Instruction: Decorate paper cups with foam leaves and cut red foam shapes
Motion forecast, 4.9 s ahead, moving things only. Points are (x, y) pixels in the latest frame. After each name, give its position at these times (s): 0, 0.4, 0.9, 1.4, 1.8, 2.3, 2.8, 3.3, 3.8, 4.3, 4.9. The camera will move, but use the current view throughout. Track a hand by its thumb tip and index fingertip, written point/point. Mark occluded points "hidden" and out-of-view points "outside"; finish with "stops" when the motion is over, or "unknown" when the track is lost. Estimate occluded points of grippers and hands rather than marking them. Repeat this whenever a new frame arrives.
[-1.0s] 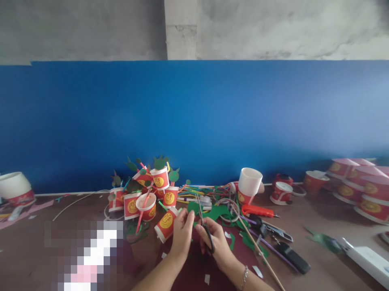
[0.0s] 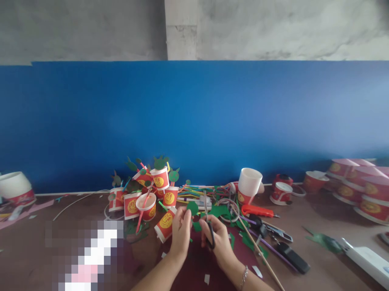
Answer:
black-handled scissors: (208, 223) (213, 219) (210, 220) (208, 221) (210, 220) (218, 217) (222, 216) (223, 217) (214, 221) (216, 221) hidden
green foam circle: (192, 209) (204, 214) (198, 209) (198, 209) (199, 213) (202, 219) (210, 219) (205, 236) stops
left hand: (190, 210)/(191, 217) (205, 219)/(204, 222) (197, 212)/(195, 219) (195, 213)/(194, 219) (195, 216)/(194, 221) (198, 219)/(195, 225) (210, 237)/(211, 237) (203, 268)/(208, 242) (210, 280)/(213, 249) outside/(214, 261) (189, 287)/(203, 273)
right hand: (199, 221)/(201, 225) (205, 217)/(208, 224) (202, 218)/(204, 224) (199, 219)/(200, 223) (201, 219)/(203, 222) (210, 212)/(214, 210) (215, 207)/(216, 215) (215, 207)/(216, 215) (204, 214)/(210, 214) (214, 226)/(212, 220) (218, 221)/(213, 220)

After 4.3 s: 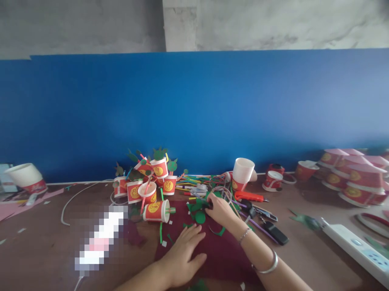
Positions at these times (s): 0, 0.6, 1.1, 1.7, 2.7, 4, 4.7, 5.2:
small tape roll: hidden hidden hidden hidden (177, 223) (169, 250) stops
green foam offcut: (199, 286) (186, 272) hidden hidden (129, 257) stops
left hand: (205, 260)/(208, 236) (186, 255)/(197, 245) (211, 290)/(224, 266) (148, 263)/(161, 249) (167, 237)/(172, 223) (162, 231)/(166, 221) stops
right hand: (209, 209)/(207, 204) (213, 205)/(209, 204) (213, 205)/(209, 204) (215, 206)/(212, 205) (181, 229)/(179, 227) (179, 264)/(168, 239) (176, 269)/(167, 240) (178, 268)/(168, 241)

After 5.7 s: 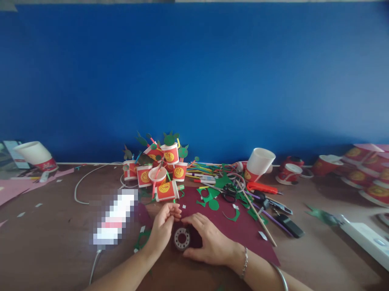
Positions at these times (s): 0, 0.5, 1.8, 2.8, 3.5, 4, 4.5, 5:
small tape roll: (182, 238) (183, 238) (195, 223) (196, 224) (196, 224) (196, 224) (196, 224) (190, 223)
white marker with red end: hidden hidden (208, 193) (208, 194) (210, 199) (221, 188) (218, 195) (213, 197)
red marker cap: hidden hidden (204, 191) (202, 195) (205, 199) (198, 184) (198, 191) (197, 192)
dark red foam sheet: (225, 227) (225, 227) (214, 221) stops
left hand: (175, 216)/(179, 209) (190, 252)/(188, 218) (202, 227)/(200, 209) (206, 197)/(208, 194) (205, 201)/(211, 196) (196, 189)/(199, 185) (203, 209)/(201, 194) (189, 233)/(191, 202)
right hand: (187, 252)/(182, 223) (205, 186)/(201, 191) (210, 197)/(205, 196) (208, 201)/(202, 199) (209, 204)/(203, 203) (220, 194)/(215, 184) (220, 202)/(212, 191) (215, 204)/(209, 193)

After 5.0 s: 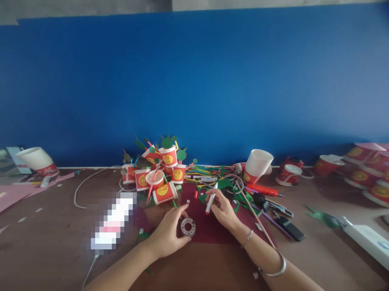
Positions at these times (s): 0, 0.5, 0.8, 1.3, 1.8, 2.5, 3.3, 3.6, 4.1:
white marker with red end: (211, 200) (211, 201) (210, 201) (210, 201) (210, 201) (211, 200) (177, 212) (172, 216) (172, 211)
left hand: (187, 237)/(189, 205) (185, 239)/(190, 209) (178, 232)/(187, 208) (185, 237)/(189, 209) (187, 238)/(195, 216) (186, 254)/(194, 227) (193, 249)/(198, 229) (193, 250)/(199, 230) (191, 249)/(198, 227)
right hand: (213, 207)/(207, 196) (214, 209)/(206, 196) (214, 209)/(205, 197) (214, 209)/(205, 197) (214, 210)/(205, 197) (212, 206)/(207, 195) (170, 213)/(177, 220) (165, 219)/(177, 224) (167, 214)/(176, 216)

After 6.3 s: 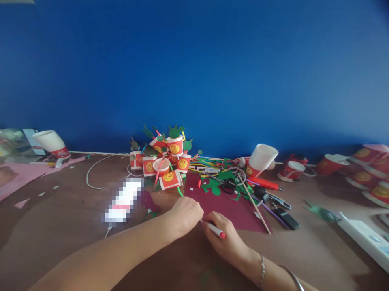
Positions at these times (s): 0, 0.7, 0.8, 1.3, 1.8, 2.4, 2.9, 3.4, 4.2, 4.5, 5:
small tape roll: hidden hidden hidden hidden hidden hidden hidden (194, 212) (205, 218) stops
white marker with red end: (215, 230) (190, 247) (188, 245) (189, 243) (204, 242) (218, 217) (221, 210) (225, 203) (231, 201) stops
left hand: (195, 215)/(193, 218) (197, 209)/(198, 212) (198, 208)/(198, 212) (198, 210)/(198, 213) (198, 211)/(198, 214) (198, 213)/(198, 214) (195, 211)/(194, 212) (195, 221)/(197, 208) (214, 259)/(208, 266) (214, 261)/(209, 268) (202, 226)/(201, 198)
right hand: (206, 224)/(205, 227) (198, 250)/(185, 238) (196, 247)/(183, 235) (196, 246)/(183, 234) (200, 239)/(191, 234) (210, 219)/(204, 221) (219, 206)/(215, 210) (224, 199)/(221, 201) (229, 196)/(231, 203) (228, 195)/(232, 203) (228, 199)/(229, 203)

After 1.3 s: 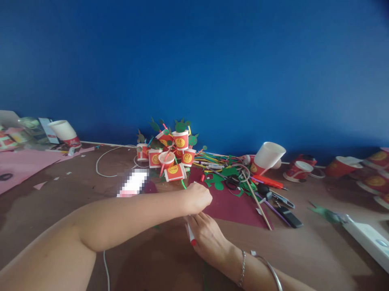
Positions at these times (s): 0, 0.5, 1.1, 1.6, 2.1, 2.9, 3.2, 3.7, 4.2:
small tape roll: hidden hidden hidden hidden (197, 204) (207, 211) stops
white marker with red end: (190, 232) (206, 231) (220, 210) (223, 203) (227, 197) (234, 196) stops
left hand: (200, 202)/(200, 205) (201, 203)/(201, 206) (201, 205)/(200, 206) (197, 203)/(197, 204) (197, 212)/(199, 200) (214, 248)/(208, 254) (214, 250)/(208, 256) (203, 218)/(204, 191) (204, 216)/(206, 191)
right hand: (198, 235)/(185, 223) (201, 228)/(193, 224) (212, 211)/(206, 212) (222, 199)/(218, 203) (227, 193)/(223, 196) (231, 191)/(234, 198) (231, 190)/(234, 198) (231, 193)/(232, 198) (230, 194)/(229, 196)

